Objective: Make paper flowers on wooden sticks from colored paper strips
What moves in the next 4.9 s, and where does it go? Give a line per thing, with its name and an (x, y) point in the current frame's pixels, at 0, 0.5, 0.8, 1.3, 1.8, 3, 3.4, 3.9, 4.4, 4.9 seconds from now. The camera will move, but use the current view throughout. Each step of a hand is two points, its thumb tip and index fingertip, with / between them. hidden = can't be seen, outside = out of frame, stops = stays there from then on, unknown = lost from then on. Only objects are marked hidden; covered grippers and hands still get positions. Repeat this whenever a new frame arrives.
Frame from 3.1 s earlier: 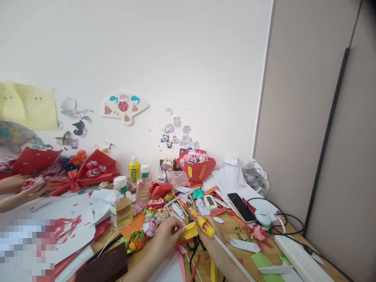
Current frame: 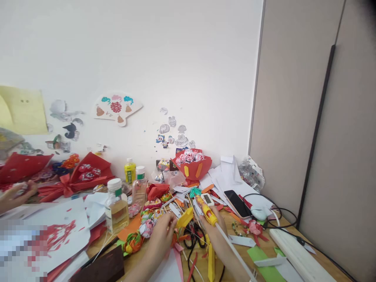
yellow hot glue gun: (206, 211) (203, 225) (201, 227) (220, 233) stops
folded yellow paper petal: (185, 219) (174, 214) (179, 217) (191, 221) (190, 223) (190, 230) (187, 228) (187, 229) (190, 232) (191, 232)
left hand: (176, 218)/(175, 227) (171, 214)/(170, 221) (175, 216)/(174, 225) (184, 227)/(184, 237) (182, 226)/(181, 237) (184, 231)/(185, 231) (184, 229)/(184, 230) (188, 229)/(185, 238) (187, 231)/(187, 241) (193, 236)/(186, 244)
right hand: (203, 214)/(203, 212) (210, 232)/(207, 222) (205, 224)/(202, 218) (187, 232)/(185, 228) (189, 233)/(187, 236) (191, 230)/(192, 246) (190, 225)/(190, 229) (190, 227)/(193, 233) (194, 227)/(195, 234) (196, 225)/(196, 232)

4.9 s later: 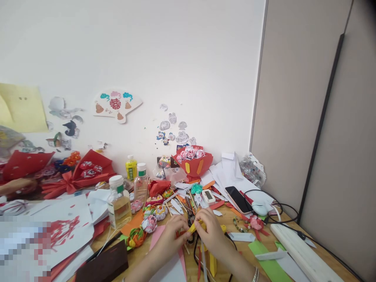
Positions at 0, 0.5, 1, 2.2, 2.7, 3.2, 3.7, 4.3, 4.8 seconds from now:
folded yellow paper petal: (193, 227) (192, 226) (193, 225) (194, 221) (194, 223) (193, 228) (192, 232) (193, 235) (192, 236)
left hand: (194, 231)/(188, 239) (191, 228)/(190, 228) (190, 226)/(189, 233) (186, 221)/(184, 232) (189, 224)/(188, 228) (190, 225)/(188, 235) (189, 225)/(189, 234) (189, 228)/(189, 237) (187, 229)/(187, 241)
right hand: (198, 220)/(198, 227) (198, 219)/(198, 226) (199, 218)/(198, 224) (191, 222)/(191, 218) (191, 225)/(190, 221) (189, 230)/(188, 229) (189, 234)/(186, 231) (189, 231)/(188, 236) (188, 232)/(188, 239)

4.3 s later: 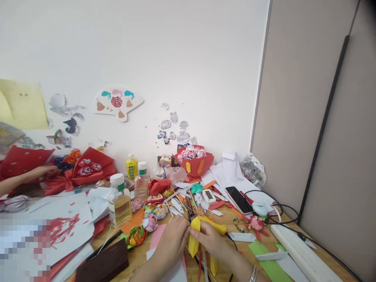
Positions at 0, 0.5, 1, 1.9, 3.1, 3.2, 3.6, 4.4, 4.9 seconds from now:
left hand: (191, 228)/(190, 236) (188, 228)/(188, 240) (179, 219)/(179, 231) (187, 226)/(188, 241) (187, 219)/(184, 235) (189, 223)/(182, 238) (188, 221)/(189, 226) (190, 226)/(187, 239) (190, 224)/(186, 237)

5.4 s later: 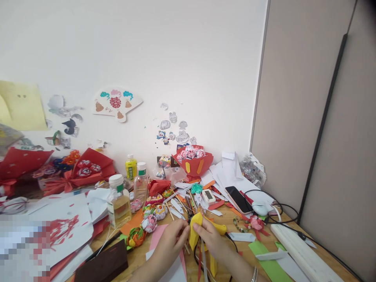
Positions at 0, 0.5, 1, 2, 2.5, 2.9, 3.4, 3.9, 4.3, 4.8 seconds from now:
left hand: (190, 225)/(187, 239) (188, 229)/(188, 240) (183, 223)/(182, 235) (186, 229)/(189, 237) (186, 230)/(186, 238) (187, 230)/(188, 239) (185, 227)/(185, 237) (186, 227)/(190, 229) (188, 230)/(190, 239) (188, 230)/(188, 240)

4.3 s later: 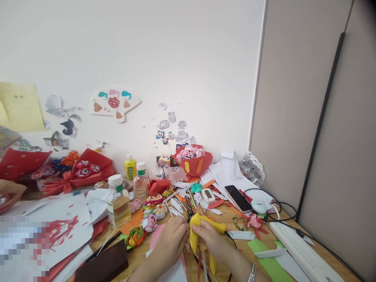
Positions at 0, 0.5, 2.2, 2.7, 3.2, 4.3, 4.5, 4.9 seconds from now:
left hand: (188, 230)/(190, 238) (187, 230)/(188, 240) (191, 227)/(186, 240) (191, 223)/(190, 235) (191, 222)/(189, 236) (189, 227)/(189, 234) (187, 227)/(188, 237) (182, 222)/(183, 232)
right hand: (192, 226)/(188, 231) (191, 228)/(186, 230) (193, 223)/(187, 227) (194, 219)/(190, 225) (193, 220)/(191, 227) (191, 222)/(191, 231) stops

